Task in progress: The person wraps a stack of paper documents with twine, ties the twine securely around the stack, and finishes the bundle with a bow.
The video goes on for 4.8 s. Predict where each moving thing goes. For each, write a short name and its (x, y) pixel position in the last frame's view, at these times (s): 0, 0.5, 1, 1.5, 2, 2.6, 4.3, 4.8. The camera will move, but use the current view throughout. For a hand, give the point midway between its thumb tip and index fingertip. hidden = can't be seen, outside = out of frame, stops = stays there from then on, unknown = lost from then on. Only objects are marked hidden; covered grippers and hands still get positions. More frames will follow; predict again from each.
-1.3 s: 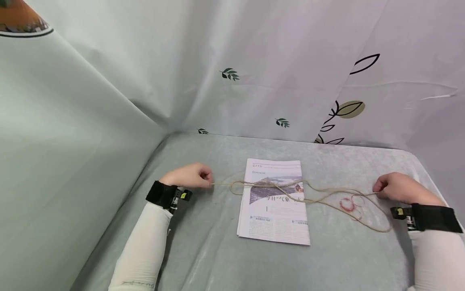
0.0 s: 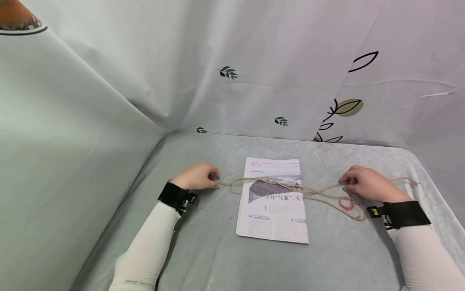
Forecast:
stack of folded newspapers: (272, 199) (272, 199) (272, 199) (272, 199) (272, 199) (276, 199) (293, 199) (300, 198)
length of brown twine: (283, 185) (281, 183) (281, 186) (280, 186) (281, 185) (282, 186) (293, 186) (300, 190)
left hand: (213, 184) (213, 186) (212, 186) (212, 185) (191, 180) (201, 180) (223, 190) (222, 190)
right hand: (343, 187) (378, 194) unknown

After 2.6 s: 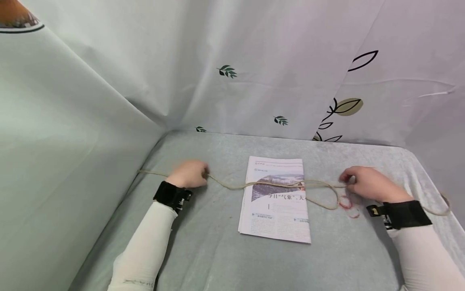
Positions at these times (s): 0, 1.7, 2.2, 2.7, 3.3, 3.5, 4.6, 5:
stack of folded newspapers: (275, 199) (293, 198) (300, 198) (308, 196) (305, 197) (300, 198) (284, 198) (293, 196)
length of brown twine: (282, 185) (293, 185) (300, 190) (307, 188) (303, 186) (299, 186) (285, 188) (293, 189)
left hand: (201, 180) (222, 190) (222, 189) (222, 189) (222, 189) (222, 189) (222, 184) (223, 184)
right hand: (346, 187) (357, 196) (374, 201) (382, 199) (339, 200) (334, 200) (322, 197) (347, 196)

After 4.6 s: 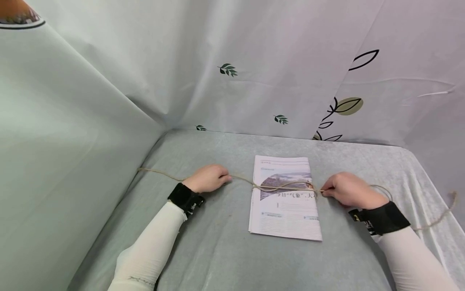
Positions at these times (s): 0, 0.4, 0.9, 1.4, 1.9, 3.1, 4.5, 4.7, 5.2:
stack of folded newspapers: (284, 196) (293, 195) (290, 196) (267, 201) (276, 203) (282, 202) (276, 190) stops
length of brown twine: (286, 187) (293, 188) (290, 185) (268, 191) (277, 193) (282, 184) (282, 176) stops
left hand: (222, 182) (223, 183) (222, 185) (221, 183) (221, 183) (238, 208) (221, 191) (220, 182) (229, 180)
right hand: (322, 196) (347, 195) (320, 195) (296, 200) (315, 202) (318, 177) (318, 188) (317, 191) (316, 193)

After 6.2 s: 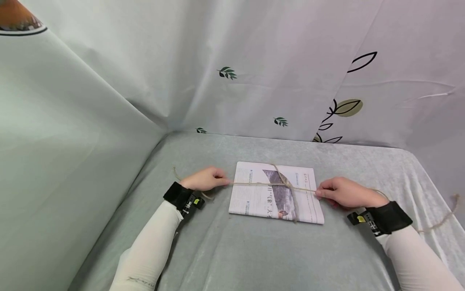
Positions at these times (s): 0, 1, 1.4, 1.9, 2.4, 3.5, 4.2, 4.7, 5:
stack of folded newspapers: (276, 192) (277, 191) (277, 191) (277, 191) (276, 191) (279, 193) (285, 167) (282, 187) (282, 187)
length of brown twine: (286, 185) (288, 185) (287, 183) (287, 182) (287, 182) (287, 186) (277, 166) (274, 186) (273, 187)
left hand: (222, 186) (222, 180) (231, 178) (229, 177) (227, 179) (233, 187) (234, 166) (236, 189) (231, 189)
right hand: (319, 199) (317, 189) (315, 186) (317, 184) (315, 182) (320, 190) (327, 165) (322, 190) (323, 194)

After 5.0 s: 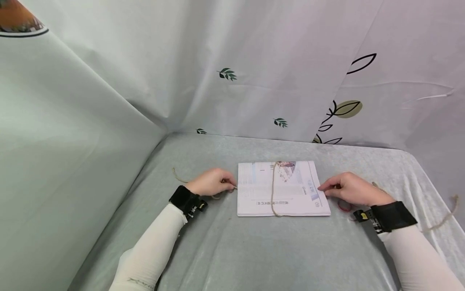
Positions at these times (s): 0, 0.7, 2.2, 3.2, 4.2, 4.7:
left hand: (231, 190) (212, 183) (177, 154) (165, 176) (185, 152) (215, 155)

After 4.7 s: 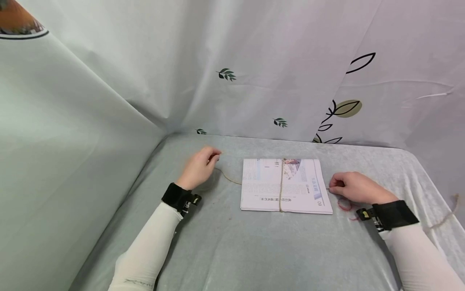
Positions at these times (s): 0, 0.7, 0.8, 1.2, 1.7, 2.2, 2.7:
left hand: (215, 156) (243, 181) (243, 185) (233, 201) (230, 196) (250, 195) (257, 205)
right hand: (330, 192) (330, 193) (330, 193) (330, 192) (330, 192) (306, 189) (282, 205)

